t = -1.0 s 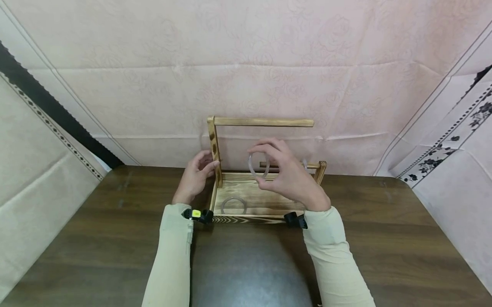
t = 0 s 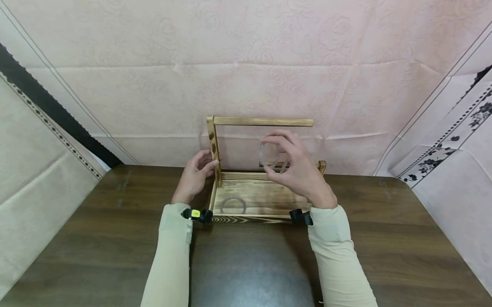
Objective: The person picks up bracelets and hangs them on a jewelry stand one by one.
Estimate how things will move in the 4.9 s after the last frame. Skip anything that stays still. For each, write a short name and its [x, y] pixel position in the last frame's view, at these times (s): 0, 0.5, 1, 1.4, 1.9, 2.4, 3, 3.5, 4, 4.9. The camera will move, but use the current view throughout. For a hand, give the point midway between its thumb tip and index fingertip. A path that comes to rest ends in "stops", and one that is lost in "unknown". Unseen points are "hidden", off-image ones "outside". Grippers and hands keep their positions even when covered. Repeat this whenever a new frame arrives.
translucent pale pink bangle: [269, 154] [277, 150] [282, 148] [286, 146] [291, 143] [297, 140] [303, 139] [306, 138] stops
right hand: [262, 155] [269, 150] [275, 148] [280, 146] [284, 144] [290, 142] [296, 140] [299, 138] [301, 137] [299, 133]

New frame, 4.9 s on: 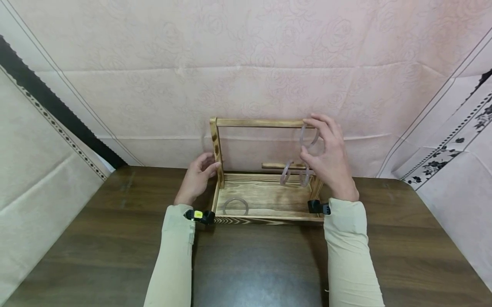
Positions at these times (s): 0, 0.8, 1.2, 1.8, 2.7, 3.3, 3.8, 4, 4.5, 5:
translucent pale pink bangle: [309, 136] [303, 134] [300, 133] [294, 134] [288, 134] [285, 133] [282, 133] [281, 132] [278, 134] [275, 133]
right hand: [302, 135] [295, 133] [292, 132] [286, 133] [280, 133] [277, 133] [274, 133] [273, 133] [271, 135] [267, 135]

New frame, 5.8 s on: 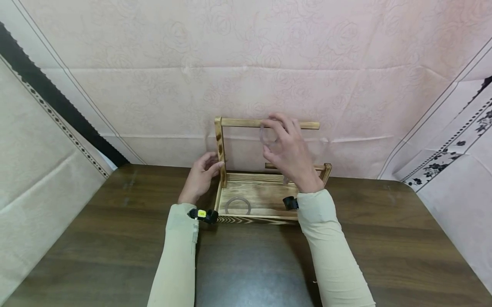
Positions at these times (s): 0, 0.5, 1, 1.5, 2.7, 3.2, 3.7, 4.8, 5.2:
translucent pale pink bangle: [270, 134] [263, 134] [257, 132] [252, 133] [247, 133] stops
right hand: [262, 135] [255, 135] [249, 135] [244, 135] [238, 136] [239, 137] [240, 145] [242, 169] [237, 179]

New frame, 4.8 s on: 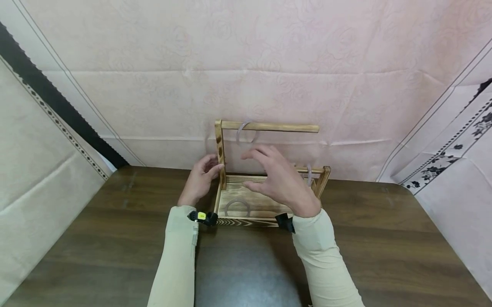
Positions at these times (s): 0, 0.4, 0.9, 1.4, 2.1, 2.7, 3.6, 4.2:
right hand: [241, 171] [236, 181] [233, 187] [232, 192] [231, 201] [231, 207] stops

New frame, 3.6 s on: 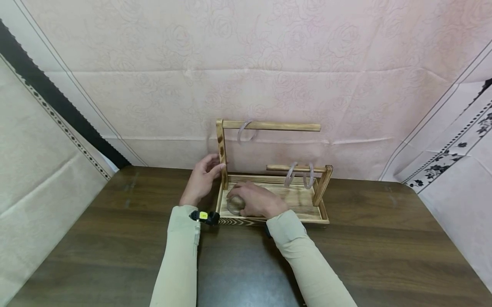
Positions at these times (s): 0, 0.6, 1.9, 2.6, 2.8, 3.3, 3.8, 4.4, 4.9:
translucent pale pink bangle: [238, 206] [239, 205] [241, 199] [240, 195] [238, 194] [237, 190] [239, 186] [242, 182] [243, 180]
right hand: [232, 207] [230, 207] [232, 200] [232, 197] [229, 196] [228, 191] [231, 187] [234, 182] [234, 180]

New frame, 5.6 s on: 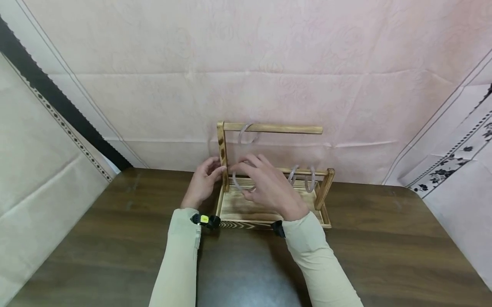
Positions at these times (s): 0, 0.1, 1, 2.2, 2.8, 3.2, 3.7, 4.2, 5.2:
translucent pale pink bangle: [244, 182] [245, 180] [257, 169] [273, 162] [283, 160] [289, 157] [292, 157] [296, 156] [307, 154]
right hand: [235, 181] [237, 180] [247, 171] [264, 160] [273, 159] [280, 157] [283, 157] [287, 156] [299, 154]

